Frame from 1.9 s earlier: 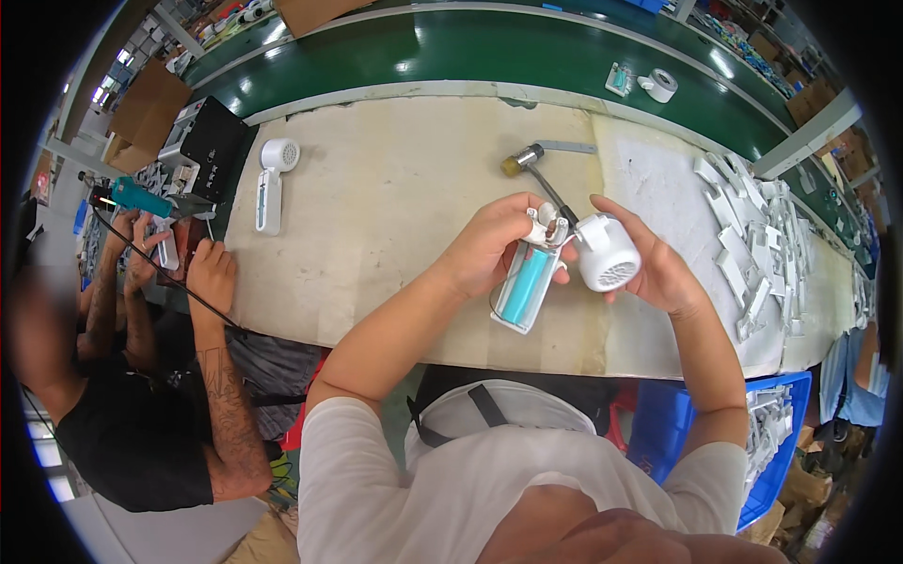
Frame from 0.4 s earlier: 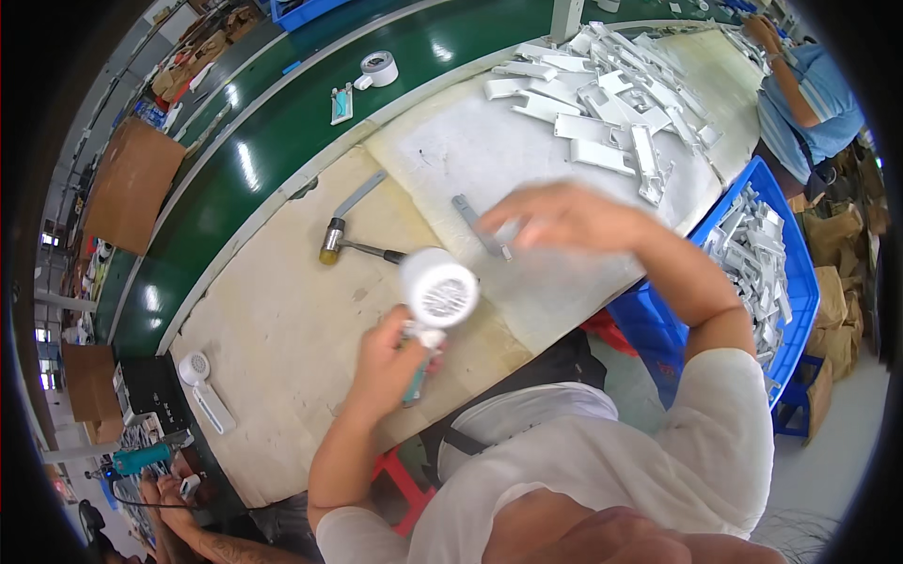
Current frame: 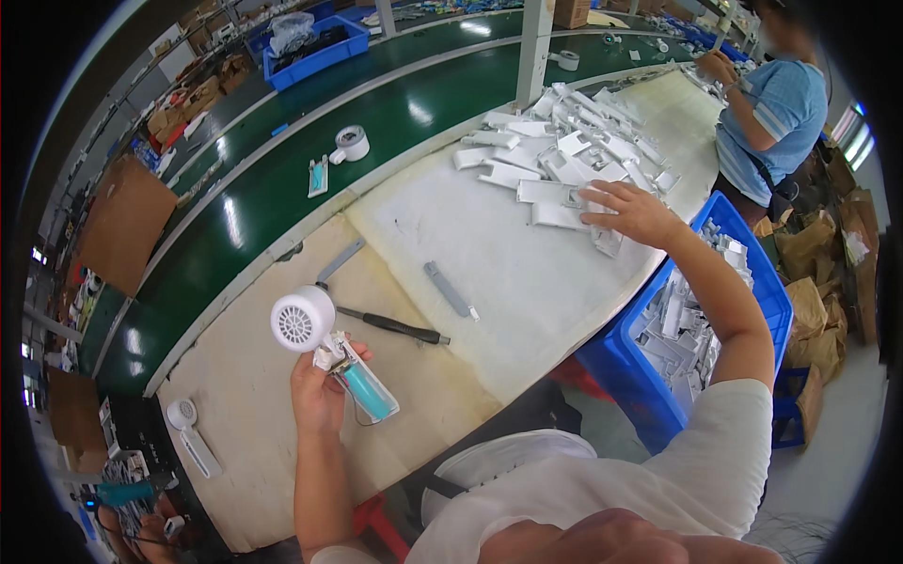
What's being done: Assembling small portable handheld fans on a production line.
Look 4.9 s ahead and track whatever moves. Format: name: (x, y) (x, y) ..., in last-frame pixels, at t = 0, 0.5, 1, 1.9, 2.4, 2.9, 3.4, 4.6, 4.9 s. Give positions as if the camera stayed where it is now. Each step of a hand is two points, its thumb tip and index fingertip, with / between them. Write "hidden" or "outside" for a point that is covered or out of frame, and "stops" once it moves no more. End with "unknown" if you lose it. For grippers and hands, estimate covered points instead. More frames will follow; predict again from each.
white handheld fan: (332, 355) (316, 311) (292, 344) (273, 364) (249, 373) (201, 413) (205, 436) stops
white handheld fan: (336, 158) (336, 158) (336, 158) (336, 158) (336, 158) (276, 200) (269, 351) (372, 355) (383, 363)
white plastic handle cover: (593, 202) (469, 231) (322, 347) (306, 355) (275, 394) (240, 428) (215, 454) stops
left hand: (324, 349)/(339, 333) (314, 320)/(314, 290) (305, 342)/(287, 315) (279, 363)/(263, 339) (248, 376)/(238, 363) (218, 417)/(194, 403) (257, 332)/(292, 309) (384, 368)/(375, 355) (412, 383)/(398, 365)
right hand: (618, 217)/(587, 219) (459, 254)/(451, 193) (355, 336)/(291, 276) (337, 335)/(330, 315) (327, 345)/(326, 322) (316, 192)/(290, 169) (315, 271)/(273, 293) (423, 320)/(368, 306) (423, 358)/(373, 335)

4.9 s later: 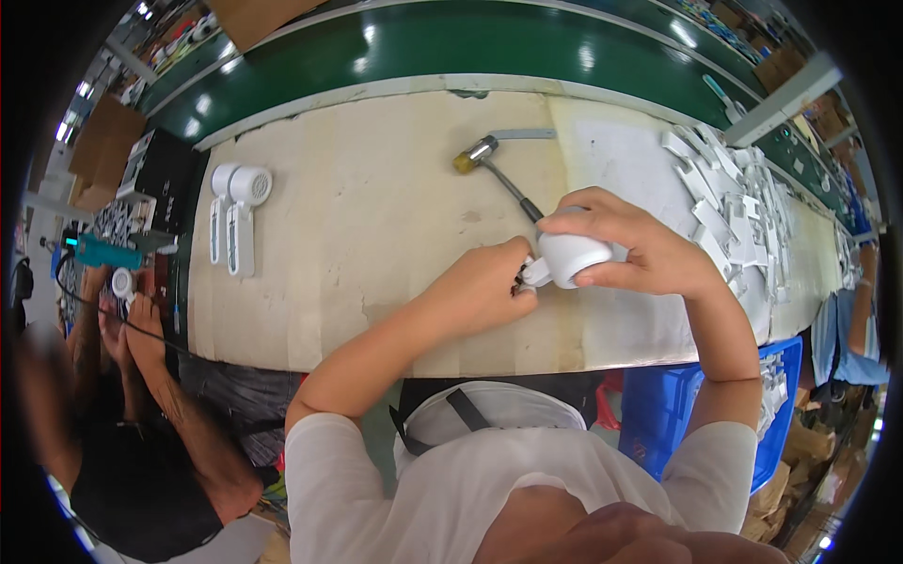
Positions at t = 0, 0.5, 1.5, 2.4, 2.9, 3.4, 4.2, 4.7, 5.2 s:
white handheld fan: (557, 262) (687, 291) (511, 168) (444, 183) (468, 181) (492, 178) (445, 173) (417, 193) (405, 194)
white plastic handle cover: hidden (735, 224) (655, 209) (504, 199) (529, 205) (513, 226) (475, 217) (456, 237) (448, 242)
gray plastic trim strip: (522, 134) (522, 134) (522, 134) (522, 134) (522, 134) (522, 134) (516, 111) (485, 211) (481, 206)
left hand: (530, 295)/(523, 268) (529, 306)/(536, 297) (492, 176)/(503, 154) (464, 185)/(462, 155) (433, 189)/(438, 147) (427, 195)/(429, 154) (434, 178)/(462, 161) (426, 182)/(454, 163) (429, 188)/(459, 164)
right hand: (585, 284)/(554, 228) (590, 286)/(565, 237) (670, 213)/(676, 181) (503, 213)/(494, 151) (513, 221)/(526, 208) (495, 258)/(515, 237) (543, 125)/(542, 109) (535, 228)/(514, 215) (523, 249)/(505, 235)

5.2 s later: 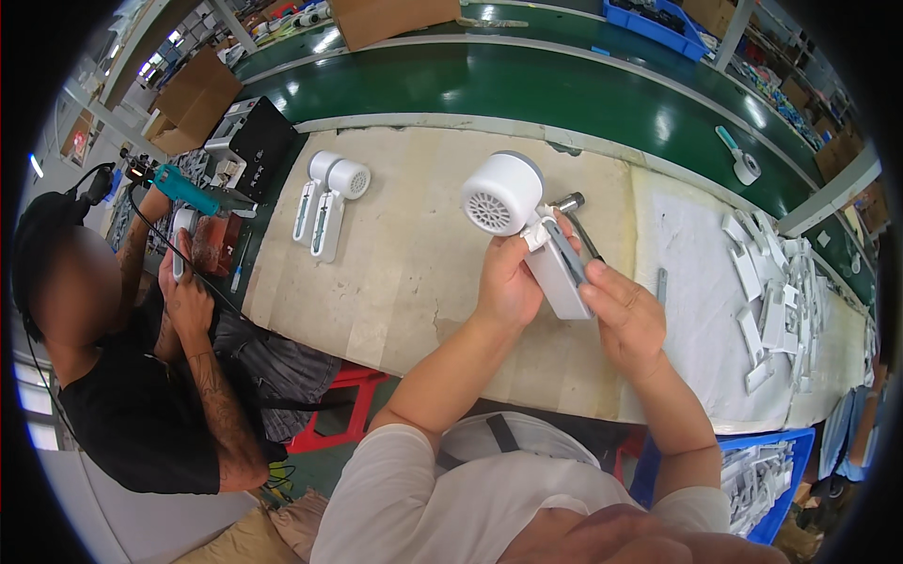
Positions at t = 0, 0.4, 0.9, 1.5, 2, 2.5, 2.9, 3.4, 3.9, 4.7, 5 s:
white handheld fan: (531, 230) (527, 234) (532, 229) (504, 231) (524, 266) (524, 267) (530, 281) (516, 283) (531, 270) (502, 269) (506, 303)
white plastic handle cover: (556, 276) (550, 282) (557, 280) (523, 276) (552, 312) (558, 315) (563, 322) (551, 321) (562, 320) (539, 300) (510, 309)
gray plastic trim strip: (566, 254) (558, 258) (564, 261) (532, 268) (561, 305) (560, 305) (568, 313) (556, 317) (564, 310) (539, 296) (522, 302)
left hand: (524, 228)/(553, 213) (522, 230)/(548, 222) (539, 229)/(547, 217) (503, 237)/(514, 224) (549, 277)/(553, 251) (552, 282)/(561, 260) (568, 287)/(568, 266) (564, 292)/(548, 260) (556, 282)/(553, 255) (509, 318)/(533, 284) (497, 314)/(509, 279)
right hand: (591, 299)/(581, 284) (590, 307)/(578, 290) (596, 315)/(585, 288) (567, 327)/(553, 300) (562, 295)/(558, 244) (552, 308)/(552, 242) (563, 313)/(563, 239) (555, 311)/(533, 269) (557, 306)/(530, 300) (522, 313)/(532, 291) (506, 328)/(518, 301)

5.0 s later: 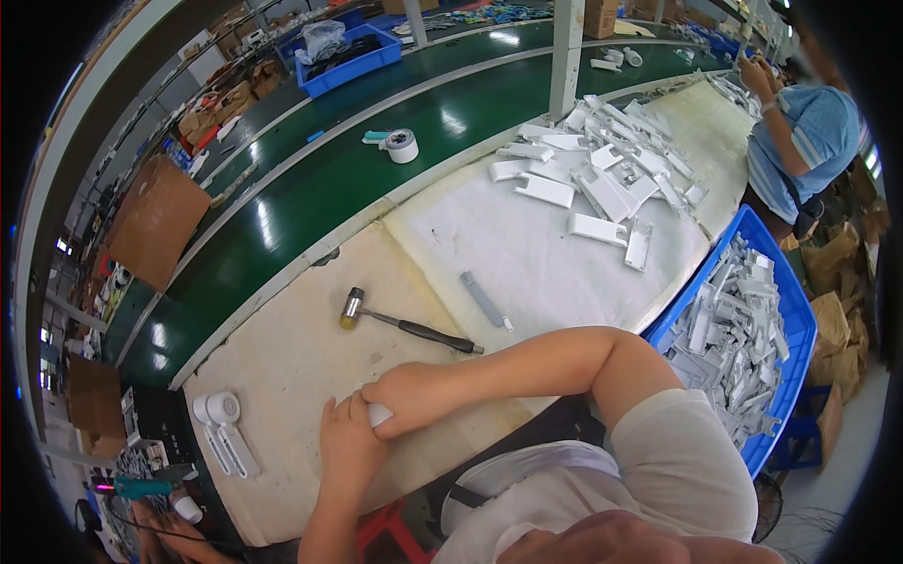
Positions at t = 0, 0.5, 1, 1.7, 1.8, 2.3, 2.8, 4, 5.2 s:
white handheld fan: (372, 413) (367, 433) (366, 514) (388, 522) (390, 522) (390, 516) (391, 514) (389, 513) (362, 464)
white plastic handle cover: (380, 415) (374, 431) (369, 486) (378, 488) (380, 487) (380, 479) (381, 477) (381, 474) (362, 435)
gray plastic trim strip: (380, 405) (373, 426) (355, 488) (363, 499) (364, 498) (363, 491) (365, 493) (366, 493) (342, 456)
small mallet with black grip: (401, 324) (401, 324) (401, 324) (367, 415) (376, 463) (389, 502) (378, 461) (384, 458) (373, 446)
left hand: (377, 424)/(361, 394) (374, 443)/(361, 433) (371, 510)/(362, 508) (383, 522)/(381, 531) (385, 520)/(383, 529) (384, 518)/(378, 517) (383, 518)/(379, 521) (382, 517)/(367, 517) (350, 484)/(338, 474)
right hand: (382, 433)/(380, 404) (383, 444)/(391, 413) (406, 415)/(389, 388) (422, 418)/(396, 404) (426, 457)/(395, 448) (440, 482)/(400, 486) (433, 457)/(395, 457) (432, 455)/(398, 447) (425, 446)/(392, 440)

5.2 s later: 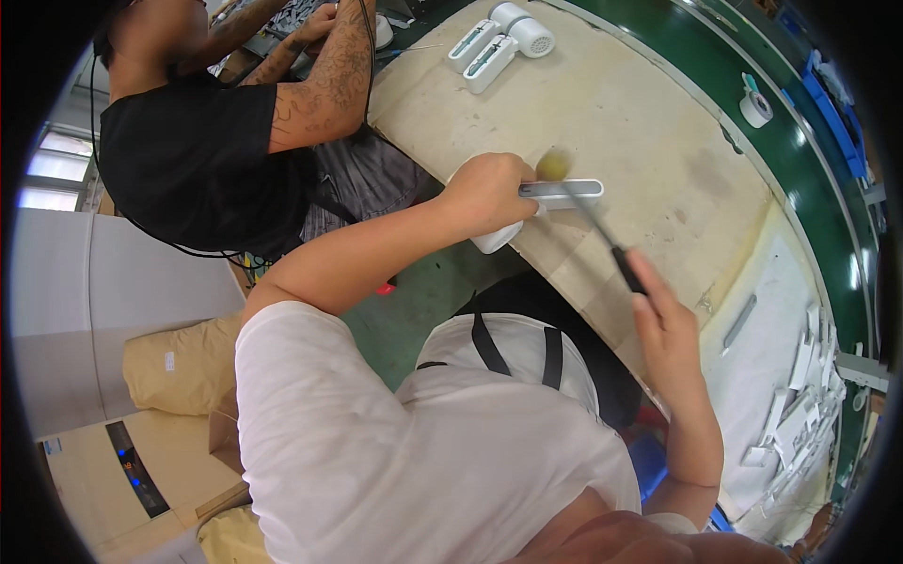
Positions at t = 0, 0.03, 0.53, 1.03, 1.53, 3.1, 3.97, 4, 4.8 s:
white handheld fan: (526, 206) (527, 204) (525, 205) (538, 87) (509, 68) stops
white handheld fan: (753, 102) (753, 102) (753, 102) (753, 102) (753, 102) (717, 240) (720, 245) (719, 246) (719, 266)
white plastic handle cover: (564, 200) (568, 198) (558, 200) (509, 49) (475, 89) stops
gray plastic trim strip: (560, 189) (565, 186) (558, 187) hidden hidden (471, 79) stops
small mallet with black grip: (600, 230) (589, 236) (659, 212) (699, 237) (704, 237) (699, 255) stops
left hand: (527, 205)/(526, 186) (526, 204)/(524, 185) (525, 209)/(522, 183) (529, 64)/(521, 22) (614, 117)/(626, 83) (721, 193)/(727, 230) (699, 239)/(704, 228) (698, 239)/(701, 228) (698, 261)/(700, 259)
right hand: (635, 298)/(628, 256) (629, 298)/(623, 258) (679, 283)/(682, 245) (706, 302)/(718, 266) (688, 310)/(710, 272) (747, 245)/(776, 218) (749, 261)/(776, 238) (748, 262)/(775, 238) (741, 289)/(757, 240)

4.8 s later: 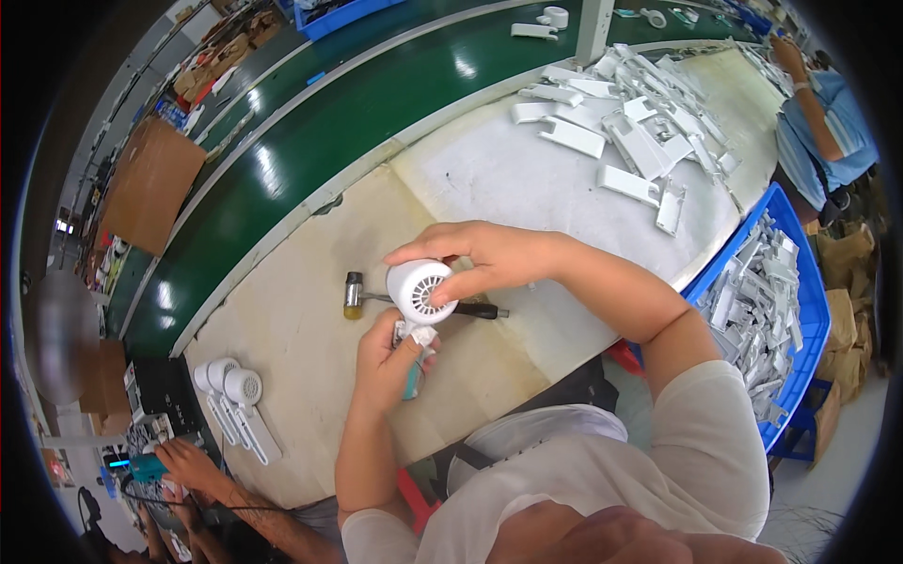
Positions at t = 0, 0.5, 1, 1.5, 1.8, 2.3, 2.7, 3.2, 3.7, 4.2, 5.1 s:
white handheld fan: (419, 321) (366, 316) (322, 303) (341, 267) (345, 234) (336, 240) (329, 251) (331, 249) (326, 251) (344, 264) (347, 245)
white plastic handle cover: (628, 185) (607, 192) (573, 205) (560, 212) (528, 161) (474, 183) (467, 202) (481, 208) (459, 213) (476, 225) (373, 268)
left hand: (419, 329)/(422, 315) (365, 319)/(377, 302) (322, 283)/(340, 270) (369, 258)/(356, 225) (359, 227)/(359, 198) (357, 228)/(360, 188) (356, 231)/(350, 190) (349, 224)/(339, 186) (333, 227)/(322, 194) (372, 238)/(350, 200) (326, 236)/(350, 214)
right hand: (445, 301)/(398, 261) (606, 205)/(594, 178) (615, 243)/(590, 242) (560, 243)/(549, 199) (531, 203)/(511, 146) (462, 215)/(428, 186) (459, 214)/(452, 147) (487, 245)/(513, 211) (465, 258)/(475, 220) (478, 273)/(488, 235) (461, 238)/(460, 232)

